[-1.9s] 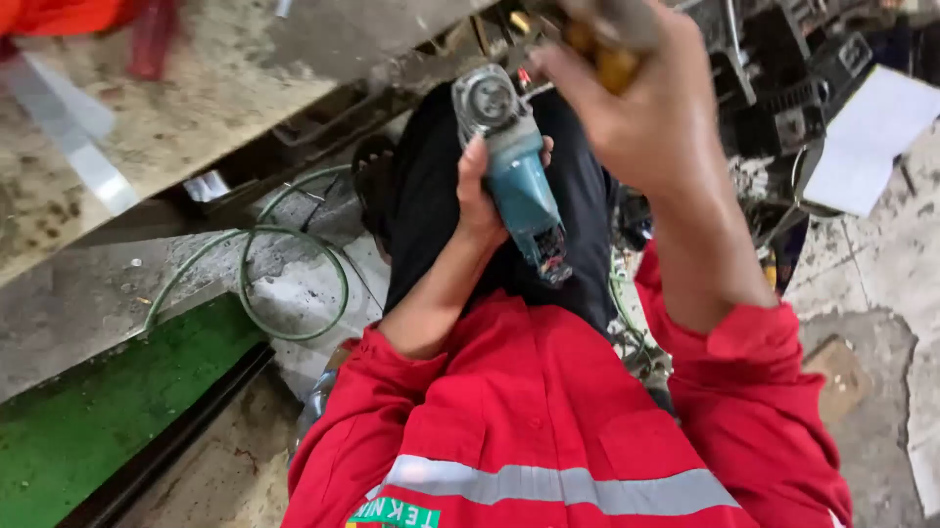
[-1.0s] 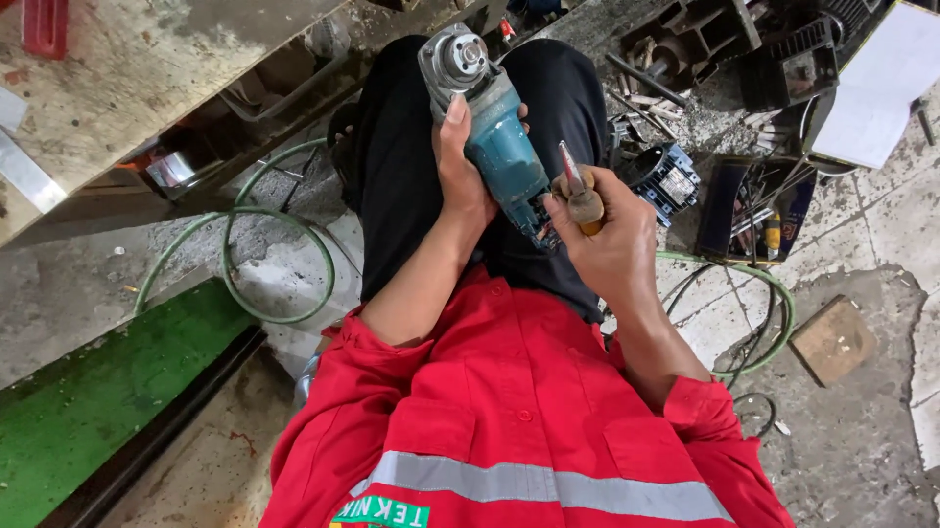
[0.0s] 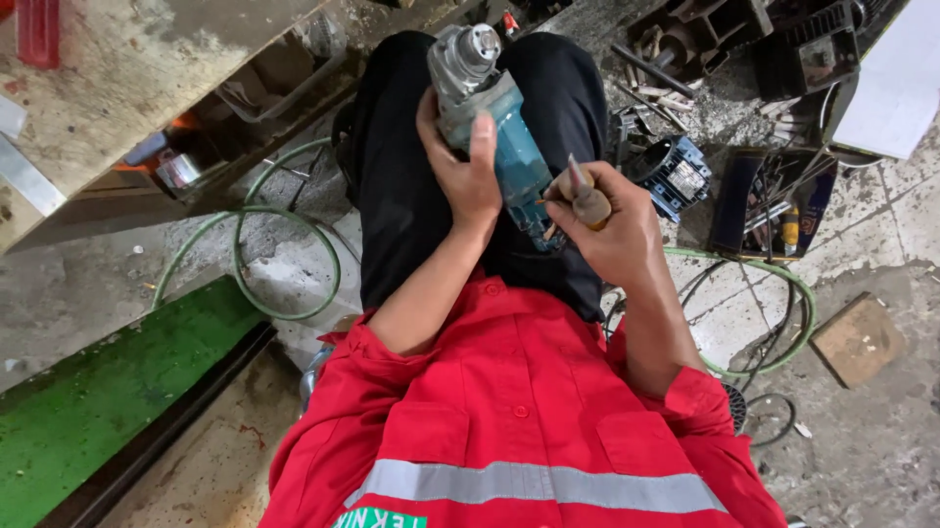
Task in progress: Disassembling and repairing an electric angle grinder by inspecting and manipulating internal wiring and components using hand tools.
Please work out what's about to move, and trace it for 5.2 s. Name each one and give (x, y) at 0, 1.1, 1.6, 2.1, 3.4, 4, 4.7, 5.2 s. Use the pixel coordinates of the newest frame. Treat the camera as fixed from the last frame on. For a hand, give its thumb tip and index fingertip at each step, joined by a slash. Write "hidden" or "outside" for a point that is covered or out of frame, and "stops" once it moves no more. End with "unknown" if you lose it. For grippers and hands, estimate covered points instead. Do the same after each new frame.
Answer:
teal angle grinder: (502, 135) (490, 151) (462, 139) (472, 136) (465, 136) (467, 132) (466, 122) (464, 118)
yellow-handled needle-nose pliers: (589, 202) (571, 210) (593, 182) (654, 182) (631, 210) (631, 209) (613, 209) (613, 208)
left hand: (478, 118)/(437, 89) (538, 184)/(512, 132) (519, 168)/(531, 177) (550, 173)/(542, 164) (531, 202)/(574, 144) (535, 185)/(533, 168) (540, 181)/(528, 173) (547, 180)/(539, 167)
right hand: (549, 207)/(560, 185) (554, 207)/(576, 178) (545, 195)/(588, 155) (618, 185)/(639, 138) (593, 249)/(673, 233) (595, 248)/(667, 219) (593, 247)/(653, 222) (593, 224)/(655, 214)

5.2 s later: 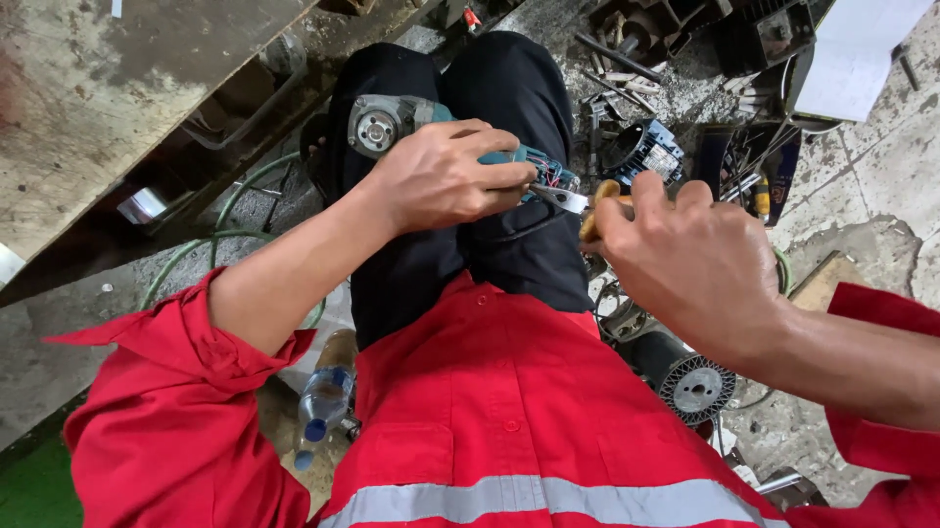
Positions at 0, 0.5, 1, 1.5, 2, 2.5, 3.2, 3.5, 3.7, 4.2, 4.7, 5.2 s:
teal angle grinder: (441, 132) (448, 133) (445, 134) (457, 138) (462, 134) (457, 132) (439, 131) (437, 133) (435, 134) (438, 132) (439, 127) (431, 129)
yellow-handled needle-nose pliers: (599, 210) (597, 213) (636, 204) (630, 216) (624, 214) (611, 194) (543, 128) (524, 111) (539, 103) (537, 107) (544, 166) (505, 182)
left hand: (531, 187)/(522, 175) (537, 175)/(527, 174) (523, 208)/(519, 187) (531, 204)/(522, 189) (530, 203)/(531, 184) (530, 174)/(522, 178) (518, 189)/(515, 139) (515, 187)/(514, 136) (511, 187)/(512, 135) (512, 190)/(516, 139) (521, 203)/(505, 142) (518, 188)/(512, 137)
right hand: (581, 227)/(641, 212) (633, 207)/(635, 245) (608, 248)/(681, 210) (598, 249)/(662, 234) (592, 242)/(644, 231) (583, 220)/(640, 227) (522, 183)/(564, 164) (518, 188)/(535, 145) (518, 186)/(554, 139) (516, 186)/(547, 145) (538, 194)/(570, 182) (524, 200)/(549, 192)

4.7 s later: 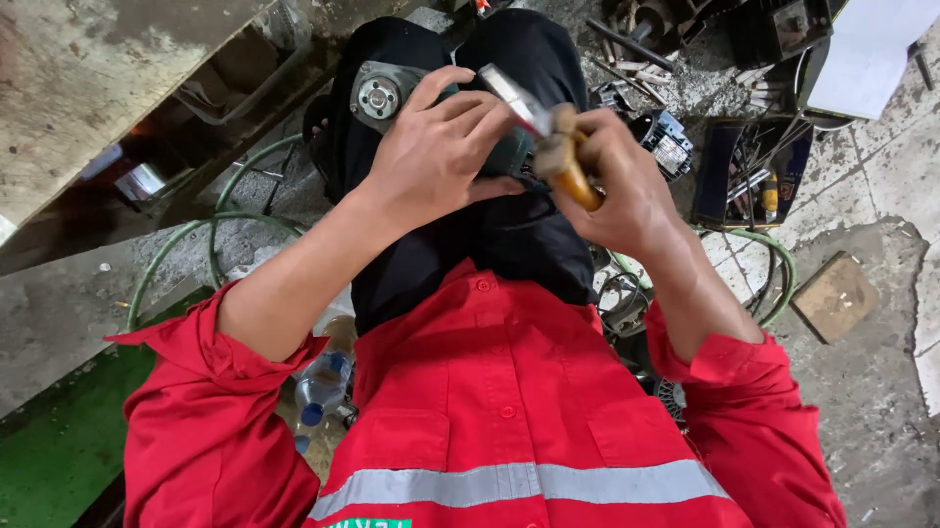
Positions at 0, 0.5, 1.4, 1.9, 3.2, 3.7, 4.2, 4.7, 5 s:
teal angle grinder: (448, 103) (440, 103) (438, 103) (436, 100) (439, 107) (441, 135) (380, 182) (378, 191) (375, 179)
yellow-handled needle-nose pliers: (555, 147) (513, 163) (533, 143) (501, 156) (539, 104) (477, 72) (649, 190) (596, 263) (583, 223)
left hand: (530, 185)/(516, 120) (527, 168)/(524, 114) (529, 187)/(521, 103) (531, 177)/(521, 105) (523, 188)/(511, 121) (482, 197)/(452, 162) (383, 222)/(411, 131) (364, 232)/(411, 125) (377, 209)/(401, 115)
right hand: (548, 176)/(582, 164) (533, 181)/(561, 172) (546, 181)/(568, 160) (520, 182)/(543, 165) (531, 168)/(565, 130) (477, 128)/(506, 106) (638, 236)/(674, 157) (541, 237)/(577, 259) (545, 221)/(551, 181)

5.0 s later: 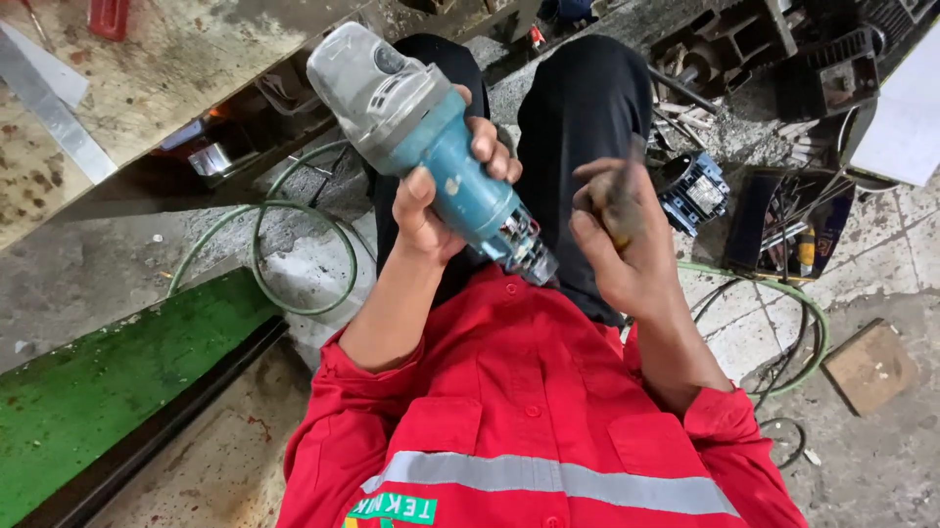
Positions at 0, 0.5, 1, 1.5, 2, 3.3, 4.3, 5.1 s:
teal angle grinder: (433, 153) (388, 160) (373, 161) (382, 136) (388, 131) (281, 79) outside (463, 31)
yellow-handled needle-nose pliers: (621, 205) outside outside outside stops
left hand: (432, 176)/(464, 100) (435, 162)/(409, 118) (432, 223)/(392, 93) (407, 210)/(390, 48) (429, 189)/(408, 71) (145, 179)/(117, 39) outside (526, 51)/outside
right hand: (582, 213)/(591, 179) (439, 17)/outside (504, 8)/outside (788, 261)/(787, 254) (902, 272)/outside (901, 274)/outside outside (594, 187)/(605, 156)

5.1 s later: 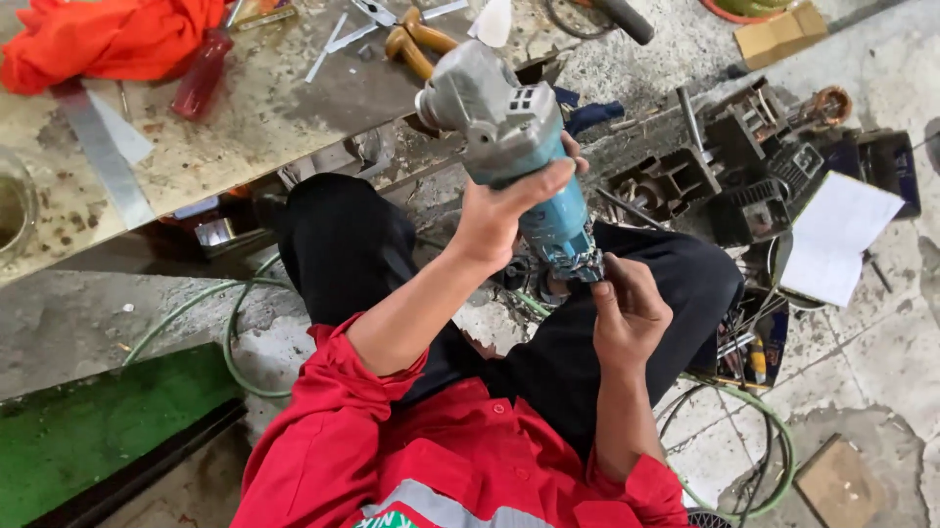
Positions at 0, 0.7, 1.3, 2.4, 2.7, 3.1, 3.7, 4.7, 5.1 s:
teal angle grinder: (523, 158) (525, 161) (519, 164) (503, 159) (503, 160) (499, 160) (499, 160) (577, 138) (550, 137)
left hand: (570, 175)/(559, 127) (567, 184)/(559, 144) (567, 186)/(561, 163) (541, 171)/(538, 148) (537, 169)/(535, 141) (534, 167)/(533, 140) (534, 165)/(534, 142) (615, 158)/(602, 120) (592, 164)/(570, 115)
right hand: (601, 281)/(609, 257) (590, 279)/(598, 255) (574, 272)/(586, 254) (563, 263)/(572, 246) (564, 266)/(574, 248) (567, 265)/(574, 247) (565, 266)/(574, 248) (594, 262)/(583, 264) (586, 259)/(577, 267)

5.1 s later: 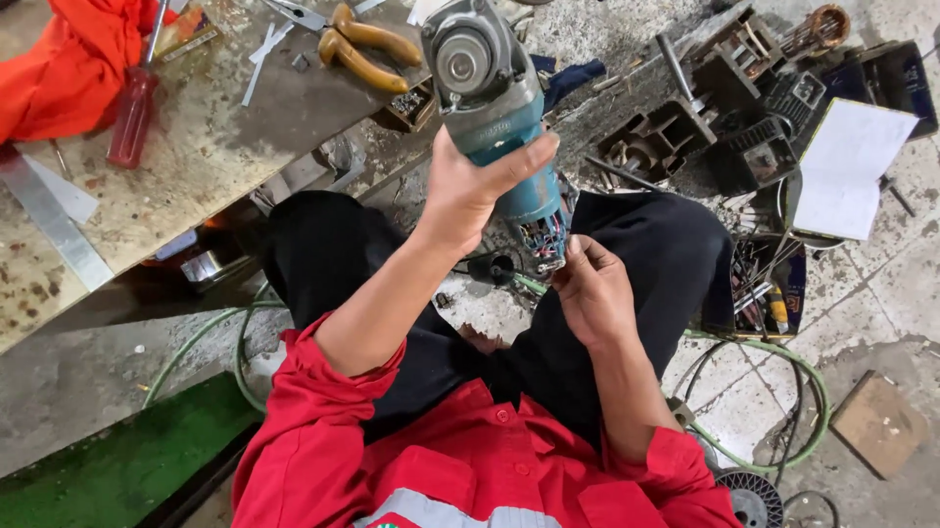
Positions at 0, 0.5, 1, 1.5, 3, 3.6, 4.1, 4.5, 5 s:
teal angle grinder: (502, 129) (464, 134) (463, 135) (463, 138) (467, 157) (455, 155) (447, 155) stops
left hand: (550, 153)/(522, 101) (518, 146)/(487, 97) (520, 145)/(490, 100) (518, 151)/(488, 104) (514, 171)/(502, 122) (498, 187)/(490, 130) (494, 191)/(484, 138) (487, 191)/(479, 136) (491, 195)/(487, 139)
right hand: (573, 245)/(564, 253) (557, 254)/(553, 250) (552, 259)/(551, 253) (551, 260)/(551, 252) (577, 253)/(579, 249) (570, 257)/(572, 252) (567, 254)/(567, 247) stops

